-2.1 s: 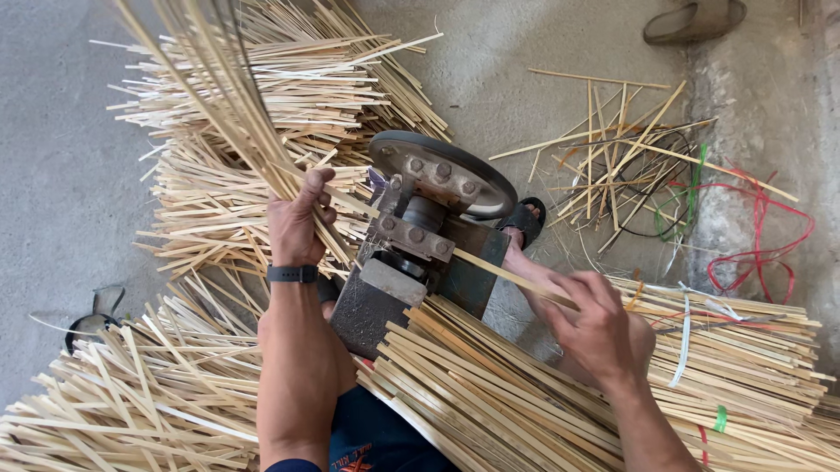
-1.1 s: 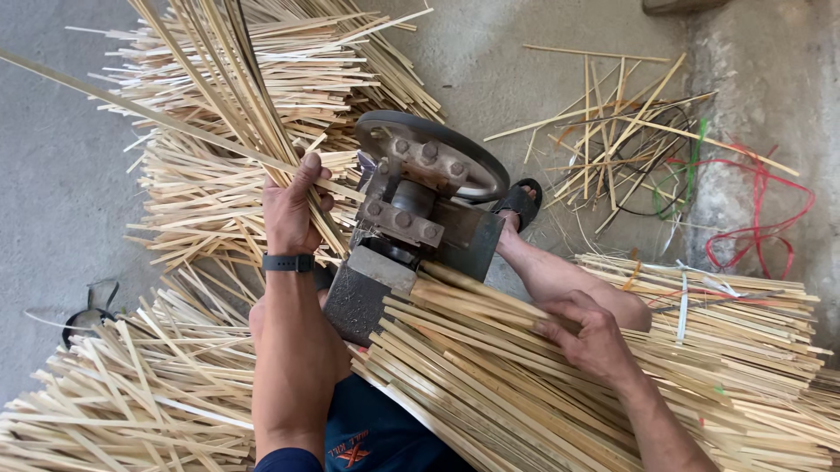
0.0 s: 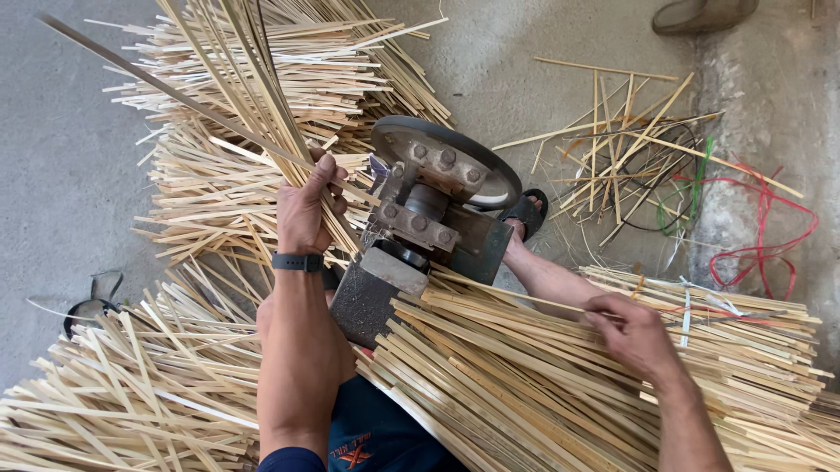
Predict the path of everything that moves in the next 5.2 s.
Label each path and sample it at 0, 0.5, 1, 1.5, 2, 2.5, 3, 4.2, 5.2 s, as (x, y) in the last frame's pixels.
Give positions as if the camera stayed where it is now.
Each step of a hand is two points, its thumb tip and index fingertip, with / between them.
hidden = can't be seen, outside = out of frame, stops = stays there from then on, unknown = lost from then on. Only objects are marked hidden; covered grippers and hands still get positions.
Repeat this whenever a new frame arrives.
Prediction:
bunch of thin bamboo strips: (262, 111) (224, 122) (249, 111) (199, 122) (255, 111) (257, 113) (222, 115) (258, 120) (263, 118)
single bamboo strip: (564, 305) (533, 276) (196, 119) (139, 115) hidden hidden hidden hidden hidden
single bamboo strip: hidden hidden hidden hidden (532, 284) (188, 104) hidden hidden hidden
single bamboo strip: hidden hidden hidden hidden hidden hidden (536, 282) (334, 188) (206, 114)
left hand: (323, 157)/(323, 155) (289, 156)/(293, 160) (315, 159)/(313, 153) (269, 155)/(279, 158) (327, 166)/(317, 153) (317, 162)/(318, 157) (290, 159)/(293, 160) (320, 165)/(313, 156) (319, 164)/(314, 155)
right hand: (592, 319)/(587, 309) (569, 309)/(570, 282) (593, 334)/(592, 324) (602, 341)/(602, 331) (598, 322)/(595, 307) (612, 340)/(610, 326) (584, 325)/(590, 300) (577, 339)/(580, 327) (579, 344)/(583, 339)

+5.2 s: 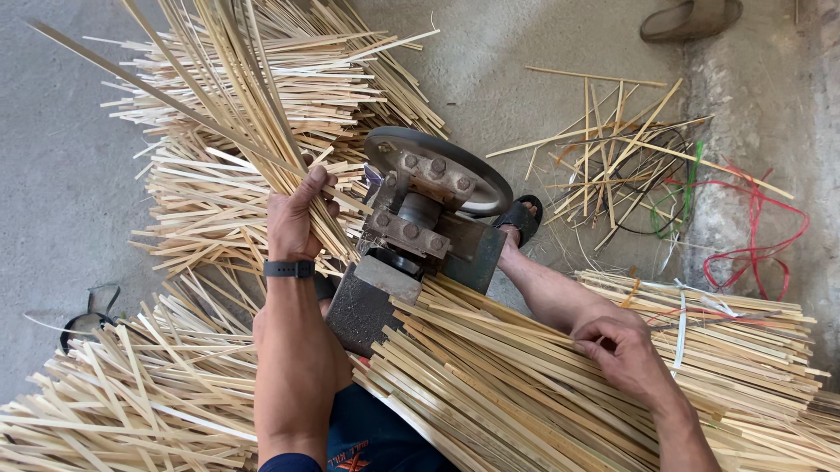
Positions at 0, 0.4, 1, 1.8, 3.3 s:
bunch of thin bamboo strips: (260, 125) (206, 135) (249, 128) (216, 129) (234, 136)
single bamboo strip: (203, 121) (141, 115) hidden hidden hidden
single bamboo strip: hidden (565, 295) (479, 264) hidden hidden
left hand: (316, 169)/(311, 161) (272, 164)/(283, 161) (309, 176)/(301, 161) (282, 165)/(278, 158) (309, 177)/(306, 173)
right hand: (575, 346)/(579, 341) (610, 326)/(606, 313) (555, 324)/(559, 302) (582, 323)/(585, 300) (645, 344)/(645, 328)

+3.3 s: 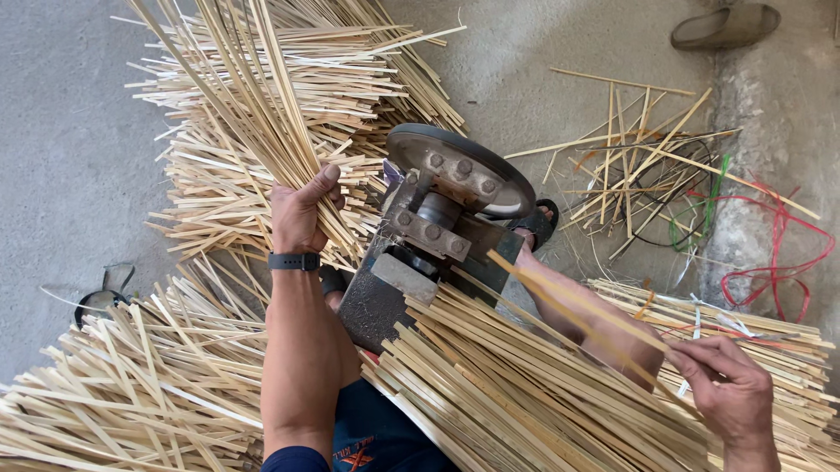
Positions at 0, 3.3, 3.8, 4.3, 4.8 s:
bunch of thin bamboo strips: (262, 125) hidden hidden hidden (206, 109)
single bamboo strip: hidden (511, 294) (514, 278) (516, 270) (528, 264)
right hand: (665, 356)/(666, 339) (497, 279)/(508, 286) (501, 271)/(500, 281) (501, 267)/(503, 267) (534, 276)/(539, 270)

